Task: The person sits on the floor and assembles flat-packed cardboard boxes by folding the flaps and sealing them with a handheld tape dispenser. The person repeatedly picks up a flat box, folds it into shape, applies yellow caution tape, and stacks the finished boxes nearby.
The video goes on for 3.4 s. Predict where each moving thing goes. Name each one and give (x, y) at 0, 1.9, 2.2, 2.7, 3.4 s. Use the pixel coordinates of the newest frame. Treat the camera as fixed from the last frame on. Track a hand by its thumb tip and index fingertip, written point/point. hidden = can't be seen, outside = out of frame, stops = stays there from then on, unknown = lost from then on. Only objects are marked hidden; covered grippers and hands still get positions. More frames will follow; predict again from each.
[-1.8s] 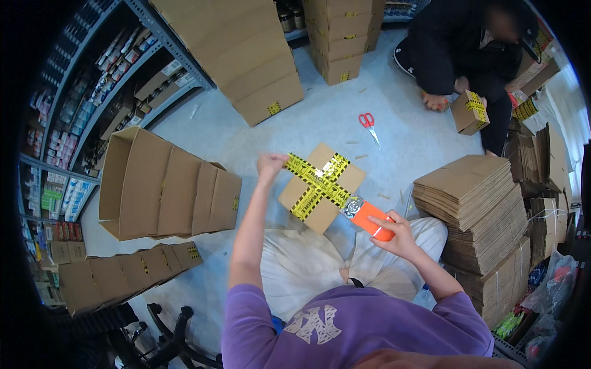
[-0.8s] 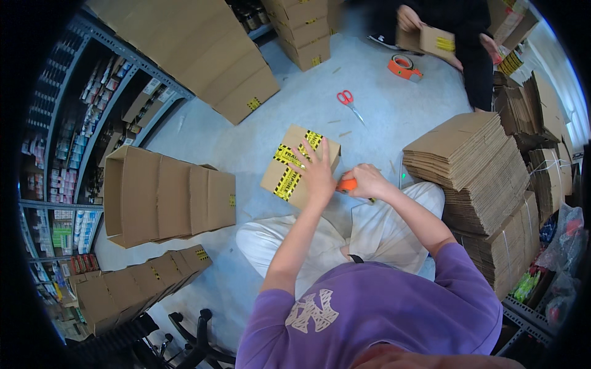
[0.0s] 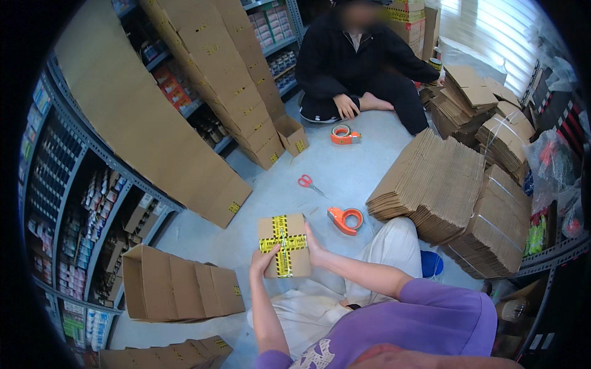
cardboard box with crossed yellow tape: (284, 245) (120, 259) (89, 302) (104, 303) (108, 315)
left hand: (279, 246)/(273, 246) (169, 306)/(145, 301) (165, 315)/(161, 315) (169, 329)/(164, 329) (173, 337)/(151, 336)
right hand: (308, 221)/(290, 232) (133, 219)/(129, 182) (75, 255)/(71, 237) (97, 302)/(80, 271) (123, 290)/(104, 295)

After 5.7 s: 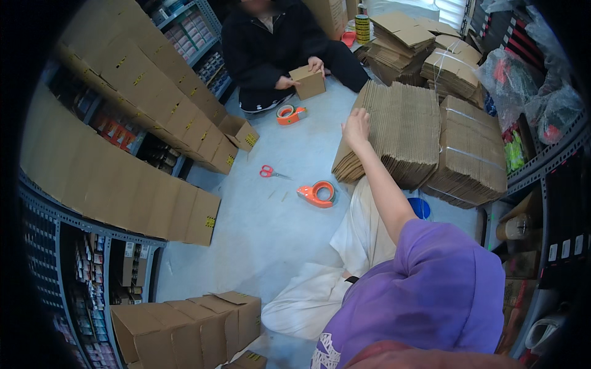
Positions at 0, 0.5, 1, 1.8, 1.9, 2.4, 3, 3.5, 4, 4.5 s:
plain folding cardboard box: (351, 129) (339, 123) (343, 130) (330, 124) (328, 122) (252, 223) (253, 249) (253, 251) (255, 253) (254, 248)
right hand: (338, 125)/(345, 120) (326, 141)/(335, 130) (328, 124)/(347, 113) (333, 113)/(342, 99) (335, 106)/(344, 89) (279, 221)/(252, 218) (282, 252)/(254, 250) (282, 251)/(251, 257) (276, 258)/(265, 254) (263, 252)/(265, 245)

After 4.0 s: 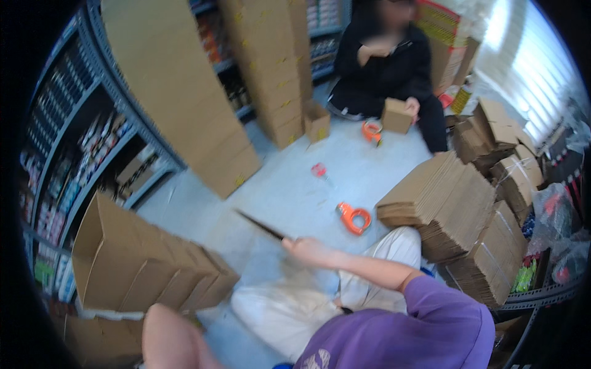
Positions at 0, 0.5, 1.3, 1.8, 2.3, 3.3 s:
plain folding cardboard box: (277, 235) (279, 230) (298, 237) (306, 237) (308, 241) (310, 247)
left hand: (316, 350)/(278, 359) (273, 234)/(248, 219) (262, 225)/(259, 215) (273, 251)/(275, 247) (287, 236)/(279, 232) (282, 235)/(278, 236)
right hand: (293, 251)/(285, 241) (289, 239)/(292, 234) (322, 262)/(326, 254) (301, 251)/(288, 233) (324, 221)/(316, 201) (347, 225)/(349, 220)

